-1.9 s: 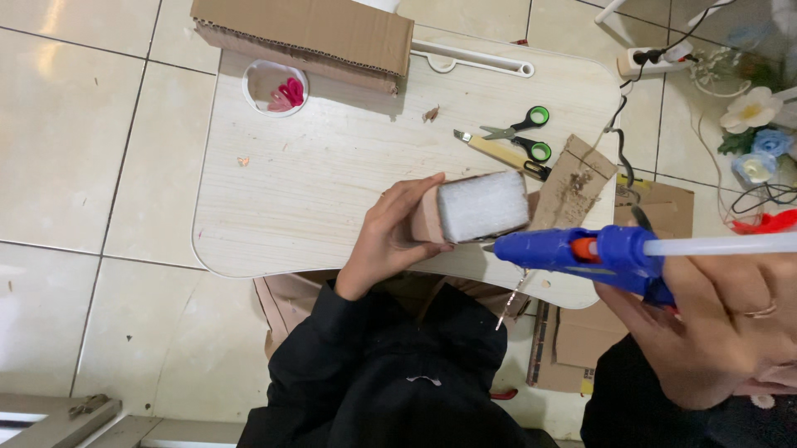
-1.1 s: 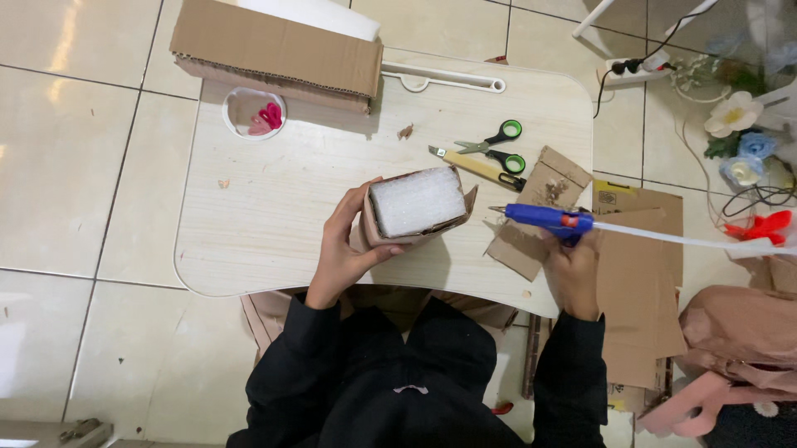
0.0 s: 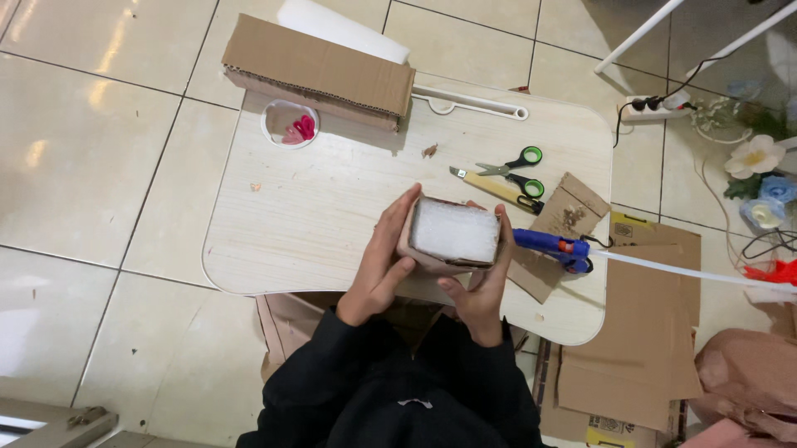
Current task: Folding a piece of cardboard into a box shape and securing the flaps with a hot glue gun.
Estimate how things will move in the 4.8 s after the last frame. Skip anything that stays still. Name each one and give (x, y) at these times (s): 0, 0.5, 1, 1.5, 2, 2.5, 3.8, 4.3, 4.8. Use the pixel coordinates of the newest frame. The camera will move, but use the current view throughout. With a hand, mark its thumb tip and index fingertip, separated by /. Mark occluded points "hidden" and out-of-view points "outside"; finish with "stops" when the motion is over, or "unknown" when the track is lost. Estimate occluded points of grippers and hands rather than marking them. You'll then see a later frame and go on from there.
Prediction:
cardboard box wrapped around white foam block: (451, 235) (440, 241) (436, 240) (433, 242) (432, 243) (430, 238) (428, 234) (437, 237) (436, 236)
left hand: (412, 270)/(411, 199) (419, 274)/(401, 216) (415, 258)/(398, 202) (398, 244)/(396, 209) (392, 242)/(396, 209) (399, 246)/(396, 208) (288, 228)/(296, 227) (426, 272)/(435, 242) (425, 270)/(427, 242)
right hand: (432, 288)/(503, 215) (426, 281)/(496, 220) (412, 285)/(496, 235) (405, 284)/(481, 234) (406, 282)/(475, 233) (410, 280)/(476, 231) (416, 273)/(480, 228) (418, 273)/(479, 223) (417, 271)/(481, 219)

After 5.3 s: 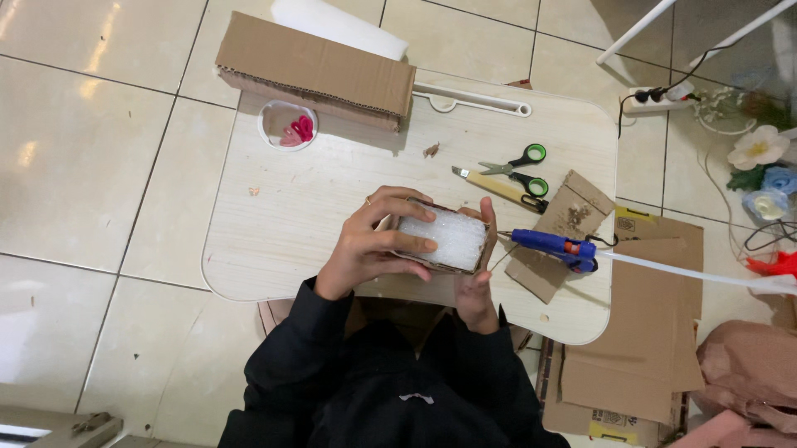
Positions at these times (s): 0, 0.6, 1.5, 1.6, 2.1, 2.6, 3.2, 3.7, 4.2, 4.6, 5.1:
left hand: (436, 285)/(436, 254) (436, 286)/(434, 257) (442, 294)/(430, 187) (442, 290)/(428, 191) (444, 281)/(427, 213) (445, 278)/(422, 202) (437, 281)/(416, 219) (439, 296)/(409, 203) (435, 291)/(406, 187) (440, 292)/(411, 201) (443, 288)/(416, 215)
right hand: (491, 280)/(492, 208) (496, 277)/(475, 225) (491, 274)/(471, 232) (495, 271)/(470, 230) (496, 270)/(470, 229) (498, 270)/(472, 230) (498, 272)/(474, 230) (498, 271)/(472, 231) (494, 269)/(472, 230) (501, 270)/(474, 230) (461, 292)/(497, 251)

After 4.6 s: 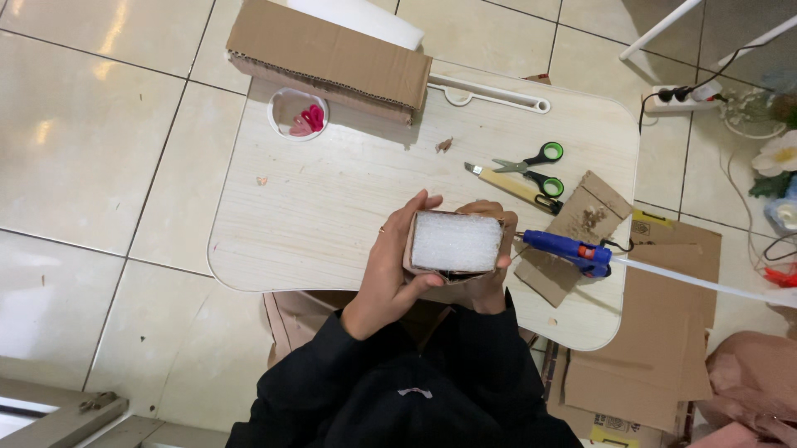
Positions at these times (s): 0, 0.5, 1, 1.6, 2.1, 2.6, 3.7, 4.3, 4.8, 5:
cardboard box wrapped around white foam block: (455, 243) (453, 246) (458, 261) (447, 263) (442, 261) (448, 265) (445, 257) stops
left hand: (447, 296)/(421, 200) (450, 291)/(425, 214) (433, 307)/(497, 285) (426, 304)/(479, 281) (420, 307)/(472, 278) (432, 308)/(489, 286) (431, 292)/(486, 265) (433, 292)/(485, 254) (442, 296)/(484, 256) (445, 300)/(486, 250)
right hand: (512, 275)/(485, 232) (469, 297)/(508, 255) (453, 301)/(502, 280) (455, 300)/(487, 281) (459, 298)/(484, 277) (505, 264)/(466, 208) (485, 265)/(447, 201) (488, 297)/(447, 204) (491, 284)/(453, 184) (493, 278)/(457, 176)

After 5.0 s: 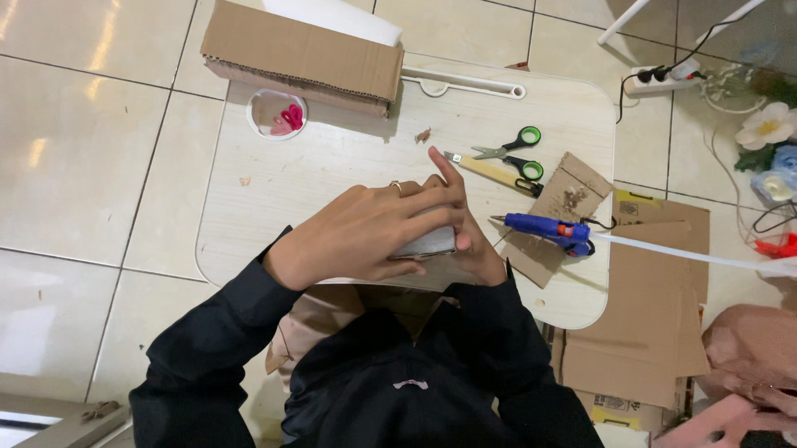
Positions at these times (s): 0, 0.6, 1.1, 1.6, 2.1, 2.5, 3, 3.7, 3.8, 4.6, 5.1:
cardboard box wrapped around white foam block: (426, 238) (427, 241) (427, 236) (426, 225) (407, 231) (404, 233) (391, 211) (389, 198) (388, 195) stops
left hand: (426, 278)/(461, 226) (427, 280)/(456, 223) (434, 258)/(458, 226) (436, 247)/(456, 211) (388, 274)/(400, 235) (368, 262)/(367, 213) (360, 261)/(354, 252) (372, 234)/(367, 236) (373, 231)/(368, 233) (375, 248)/(382, 245) (356, 245)/(379, 211)
right hand: (469, 253)/(433, 160) (460, 232)/(456, 220) (461, 261)/(471, 200) (394, 264)/(435, 204) (437, 264)/(471, 210) (421, 273)/(465, 235) (424, 258)/(427, 257) (410, 241)/(411, 245) (406, 231)/(406, 237) (418, 249)/(418, 240) (425, 237)/(400, 203)

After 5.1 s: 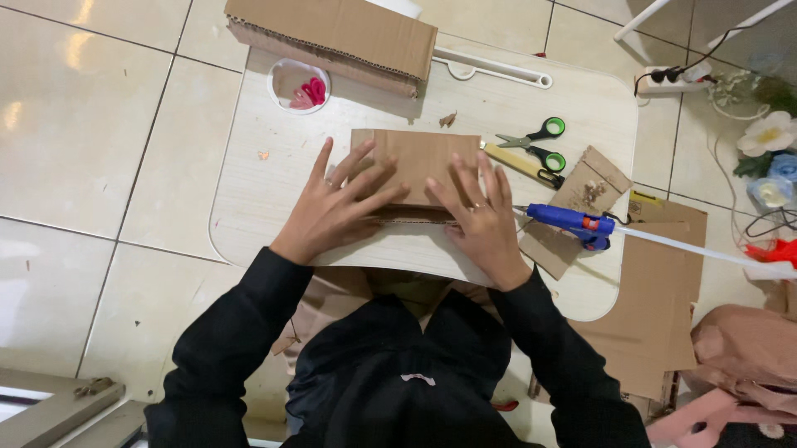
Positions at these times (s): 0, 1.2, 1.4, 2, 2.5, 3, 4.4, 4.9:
cardboard box wrapped around white foam block: (415, 174) (413, 163) (405, 163) (404, 157) (404, 151) (403, 148) (408, 149) (406, 195)
left hand: (377, 228)/(409, 194) (377, 202)/(399, 177) (370, 201)/(391, 176) (368, 189)/(388, 164) (369, 187)/(388, 158) (369, 187)/(390, 156) (377, 186)/(372, 130) (405, 250)/(375, 158)
right hand: (446, 224)/(429, 187) (427, 218)/(470, 185) (418, 225)/(435, 188) (418, 209)/(435, 184) (416, 210)/(421, 194) (417, 196)/(422, 183) (428, 187)/(436, 173) (468, 205)/(454, 189)

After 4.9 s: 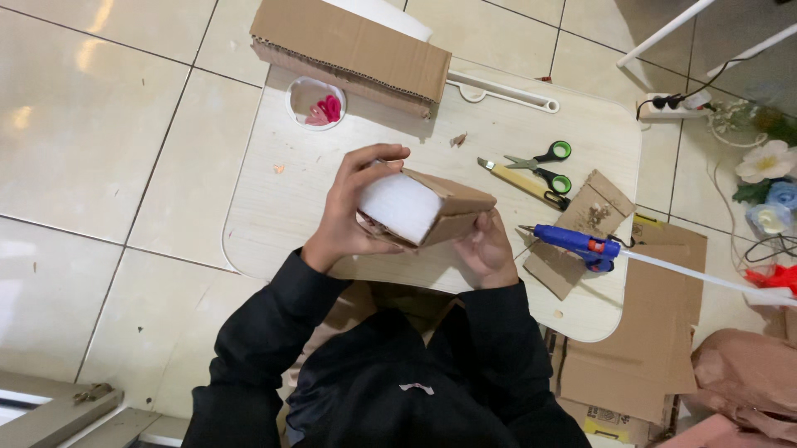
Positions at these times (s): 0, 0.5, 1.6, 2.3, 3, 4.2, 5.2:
cardboard box wrapped around white foam block: (421, 208) (440, 244) (424, 197) (429, 189) (431, 193) (435, 184) (434, 179)
left hand: (422, 261)/(399, 172) (457, 291)/(442, 223) (386, 263)/(393, 193) (393, 240)/(419, 182) (387, 233)/(428, 193) (417, 235)/(412, 241) (421, 229)/(418, 239)
right hand: (479, 219)/(466, 203) (486, 217)/(452, 204) (448, 236)/(448, 240) (445, 236)/(436, 235) (447, 239)/(438, 238) (441, 234)/(440, 236) (442, 227)/(442, 235)

